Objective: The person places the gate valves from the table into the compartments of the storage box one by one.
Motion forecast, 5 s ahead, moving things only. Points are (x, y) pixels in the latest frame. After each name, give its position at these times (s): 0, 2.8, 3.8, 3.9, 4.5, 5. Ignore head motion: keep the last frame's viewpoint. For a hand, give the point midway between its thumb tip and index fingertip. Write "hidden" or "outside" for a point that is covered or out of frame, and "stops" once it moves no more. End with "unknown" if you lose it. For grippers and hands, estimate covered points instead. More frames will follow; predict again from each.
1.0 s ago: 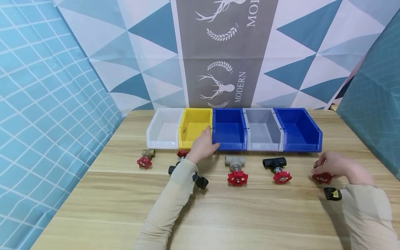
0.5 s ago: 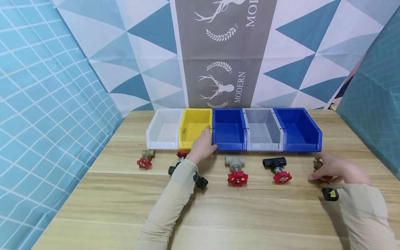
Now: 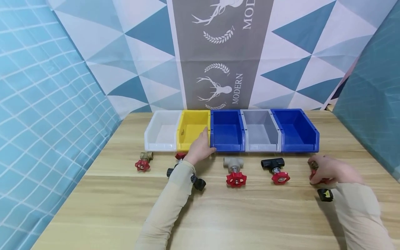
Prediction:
brass gate valve with red handwheel: (317, 173) (312, 164) (310, 159) (310, 157) (308, 154) (307, 152)
right hand: (310, 173) (308, 169) (306, 164) (306, 161) (302, 157) (301, 154)

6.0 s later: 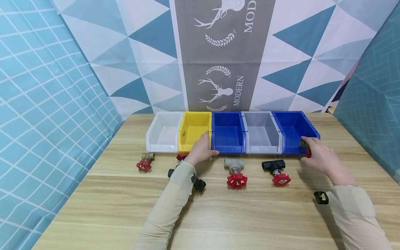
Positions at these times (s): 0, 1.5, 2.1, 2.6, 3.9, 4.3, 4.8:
brass gate valve with red handwheel: (306, 148) (300, 143) (298, 141) (298, 139) (291, 137) stops
right hand: (301, 149) (296, 145) (293, 143) (293, 143) (288, 141) stops

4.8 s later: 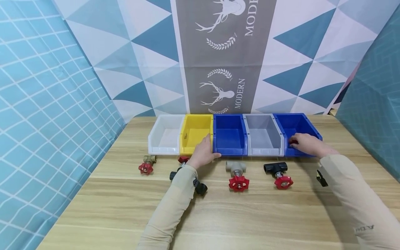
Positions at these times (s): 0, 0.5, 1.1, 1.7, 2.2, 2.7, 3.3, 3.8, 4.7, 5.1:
right hand: (289, 145) (290, 143) (289, 142) (289, 141) (289, 141) (292, 141) (279, 149) (269, 162) (263, 171) (263, 171)

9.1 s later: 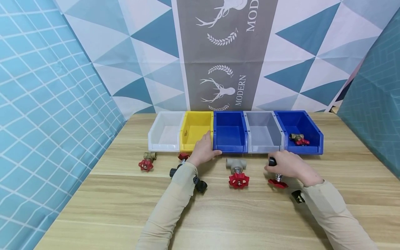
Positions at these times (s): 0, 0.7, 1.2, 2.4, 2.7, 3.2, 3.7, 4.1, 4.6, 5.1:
black gate valve with red handwheel: (277, 174) (277, 175) (277, 174) (276, 172) (276, 172) (275, 171) (275, 170) (276, 166) (275, 164) (275, 159)
right hand: (267, 169) (267, 170) (268, 169) (270, 169) (270, 168) (268, 168) (268, 166) (269, 160) (268, 160) (270, 157)

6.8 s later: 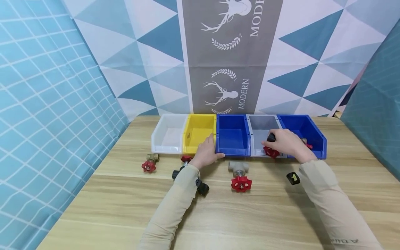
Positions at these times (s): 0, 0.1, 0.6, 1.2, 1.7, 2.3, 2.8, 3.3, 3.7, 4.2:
black gate valve with red handwheel: (272, 146) (271, 144) (271, 138) (265, 135) (261, 137) stops
right hand: (264, 142) (264, 141) (267, 135) (263, 134) (258, 137) (256, 138) (256, 138) (255, 138) (255, 140) (256, 143)

